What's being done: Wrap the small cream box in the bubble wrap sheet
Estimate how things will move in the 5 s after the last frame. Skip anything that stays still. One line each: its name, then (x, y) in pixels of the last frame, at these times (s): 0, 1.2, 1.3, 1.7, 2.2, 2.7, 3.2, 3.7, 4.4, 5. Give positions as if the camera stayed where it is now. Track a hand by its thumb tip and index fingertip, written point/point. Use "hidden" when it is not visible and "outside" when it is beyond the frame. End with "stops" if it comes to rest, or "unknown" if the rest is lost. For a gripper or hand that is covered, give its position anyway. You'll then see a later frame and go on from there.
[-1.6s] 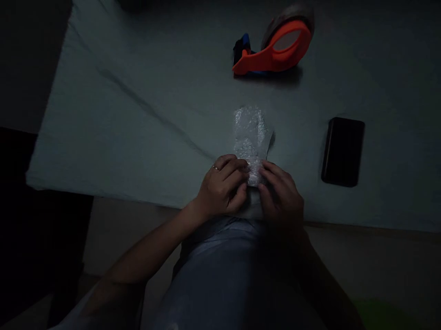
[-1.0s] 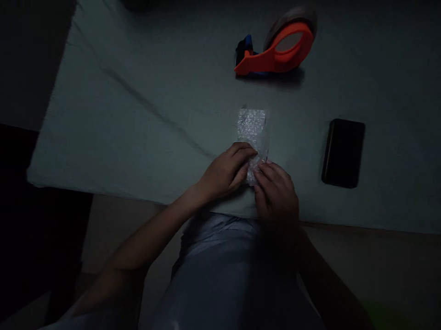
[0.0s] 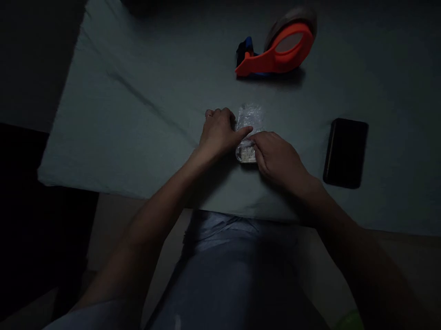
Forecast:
small cream box with red logo: (248, 154) (254, 178) (254, 183) (252, 181) (250, 178) (244, 155) (243, 154) (247, 170) (247, 177) (257, 174)
clear bubble wrap sheet: (249, 136) (253, 171) (253, 177) (250, 175) (248, 173) (243, 153) (244, 154) (247, 168) (245, 175) (257, 170)
left hand: (250, 130)/(234, 126) (258, 180)/(259, 166) (258, 188)/(262, 173) (254, 169)/(258, 165) (252, 165)/(251, 162) (249, 153)/(239, 131) (250, 159)/(237, 135) (259, 182)/(248, 154) (258, 185)/(246, 175) (250, 187)/(258, 148)
right hand: (256, 150)/(247, 146) (270, 166)/(273, 147) (272, 163)/(274, 140) (263, 167)/(259, 172) (257, 185)/(247, 175) (279, 178)/(269, 172) (277, 175)/(269, 167) (259, 177)/(255, 166) (261, 185)/(256, 185) (304, 155)/(302, 151)

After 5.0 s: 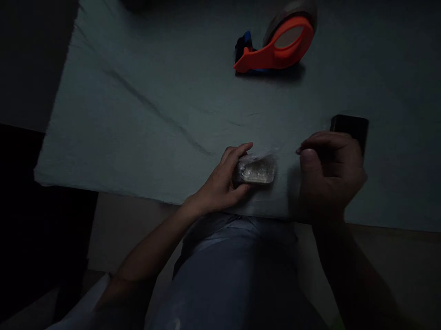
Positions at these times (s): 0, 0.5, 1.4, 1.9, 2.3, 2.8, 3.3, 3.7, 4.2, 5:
small cream box with red logo: (257, 171) (246, 159) (244, 169) (244, 166) (244, 166) (244, 166) (244, 166) (244, 166) (257, 161) (309, 157)
clear bubble wrap sheet: (257, 168) (249, 147) (242, 146) (247, 157) (247, 152) (249, 145) (246, 157) stops
left hand: (250, 185)/(257, 145) (245, 167)/(237, 145) (223, 174)/(242, 157) (224, 163)/(220, 127) (225, 146)/(226, 130) (226, 137)/(221, 125) (215, 176)/(224, 175) (221, 194)/(219, 193) (248, 215)/(262, 201) (252, 210)/(265, 199)
right hand: (304, 152)/(302, 147) (255, 170)/(259, 149) (273, 179)/(255, 159) (275, 154)/(269, 146) (268, 152)/(265, 139) (270, 144)/(272, 134) (276, 195)/(279, 202) (271, 197)/(269, 198) (264, 171)/(264, 167) (306, 173)/(318, 168)

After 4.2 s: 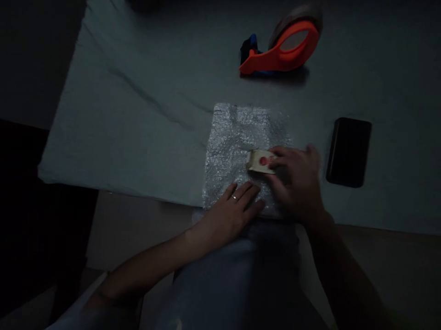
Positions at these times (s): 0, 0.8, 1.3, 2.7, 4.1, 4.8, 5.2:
small cream box with red logo: (262, 161) (314, 157) (251, 165) (255, 161) (258, 177) stops
clear bubble wrap sheet: (247, 158) (247, 158) (247, 158) (256, 135) (258, 151) (272, 153) (268, 153)
left hand: (251, 215)/(265, 201) (255, 209)/(268, 199) (258, 208)/(270, 195) (248, 155)/(245, 157) (230, 171)/(221, 171) (253, 167)/(257, 141) (244, 174)/(265, 146)
right hand: (268, 171)/(269, 167) (311, 173)/(323, 169) (259, 174)/(257, 172) (262, 174)/(257, 166) (261, 185)/(251, 177) (260, 187)/(256, 180) (265, 192)/(258, 179)

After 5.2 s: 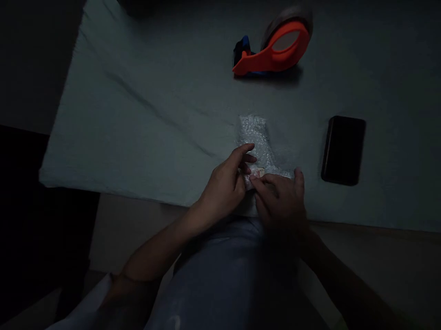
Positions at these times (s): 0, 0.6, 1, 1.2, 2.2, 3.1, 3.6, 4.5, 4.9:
small cream box with red logo: (255, 178) (255, 179) (256, 178) (255, 181) (253, 180) (250, 161) (252, 162) (254, 179) (248, 180)
clear bubble wrap sheet: (260, 154) (268, 154) (254, 147) (253, 149) (253, 150) (250, 144) (253, 148) (252, 176) (246, 177)
left hand: (238, 175)/(258, 147) (254, 185)/(255, 184) (256, 186)/(256, 185) (249, 188)/(254, 187) (246, 182)/(255, 171) (250, 141)/(235, 125) (247, 135)/(243, 134) (260, 178)/(262, 166) (251, 161)/(256, 164)
right hand: (259, 193)/(252, 180) (288, 185)/(306, 167) (264, 183)/(268, 168) (262, 193)/(262, 172) (261, 191)/(248, 186) (258, 149)/(251, 148) (259, 170)/(248, 152) (267, 165)/(262, 170) (258, 190)/(251, 181)

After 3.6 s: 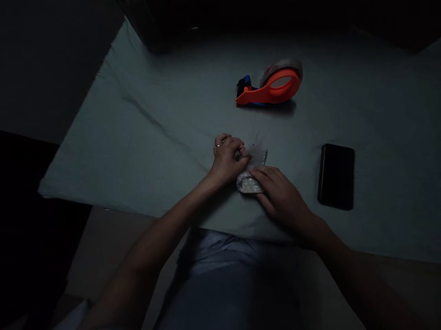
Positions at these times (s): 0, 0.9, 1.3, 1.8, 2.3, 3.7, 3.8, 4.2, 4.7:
small cream box with red logo: (251, 183) (253, 202) (247, 203) (252, 201) (251, 185) (258, 200) (258, 203) (254, 199) (255, 201)
clear bubble wrap sheet: (252, 170) (251, 200) (245, 202) (251, 199) (250, 185) (261, 187) (260, 189) (260, 178) (256, 185)
left hand: (246, 157)/(243, 157) (258, 201)/(261, 190) (251, 186)/(255, 187) (259, 198)/(255, 188) (241, 186)/(235, 166) (254, 216)/(255, 181) (248, 212)/(255, 186) (252, 215)/(255, 198) (221, 201)/(244, 189)
right hand: (257, 191)/(248, 174) (265, 190)/(260, 194) (257, 214)/(250, 204) (255, 222)/(266, 187) (271, 187)/(265, 172) (297, 159)/(296, 147) (287, 179)/(286, 171) (258, 207)/(264, 205) (285, 210)/(273, 191)

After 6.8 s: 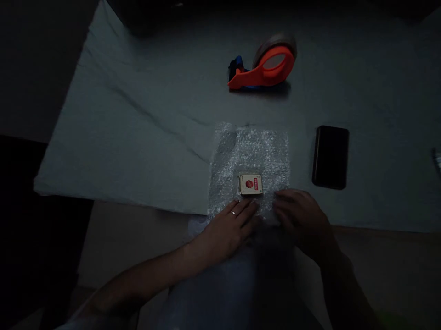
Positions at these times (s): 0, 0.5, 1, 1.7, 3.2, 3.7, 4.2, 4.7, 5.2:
small cream box with red logo: (251, 184) (297, 177) (306, 174) (250, 179) (249, 176) (251, 177) (251, 176) (252, 180) (254, 182)
clear bubble wrap sheet: (249, 174) (249, 174) (249, 174) (249, 174) (250, 153) (250, 155) (250, 155) (258, 155) (265, 158)
left hand: (253, 236)/(261, 220) (240, 220)/(253, 210) (249, 224)/(264, 213) (256, 223)/(266, 212) (236, 165)/(231, 170) (214, 178)/(209, 180) (228, 174)/(224, 174) (238, 172)/(235, 160) (241, 184)/(254, 155)
right hand: (277, 209)/(270, 206) (293, 188)/(302, 182) (302, 187)/(311, 181) (257, 188)/(252, 183) (257, 188)/(251, 181) (247, 190)/(241, 175) (254, 186)/(242, 176) (250, 193)/(242, 181) (253, 197)/(250, 183)

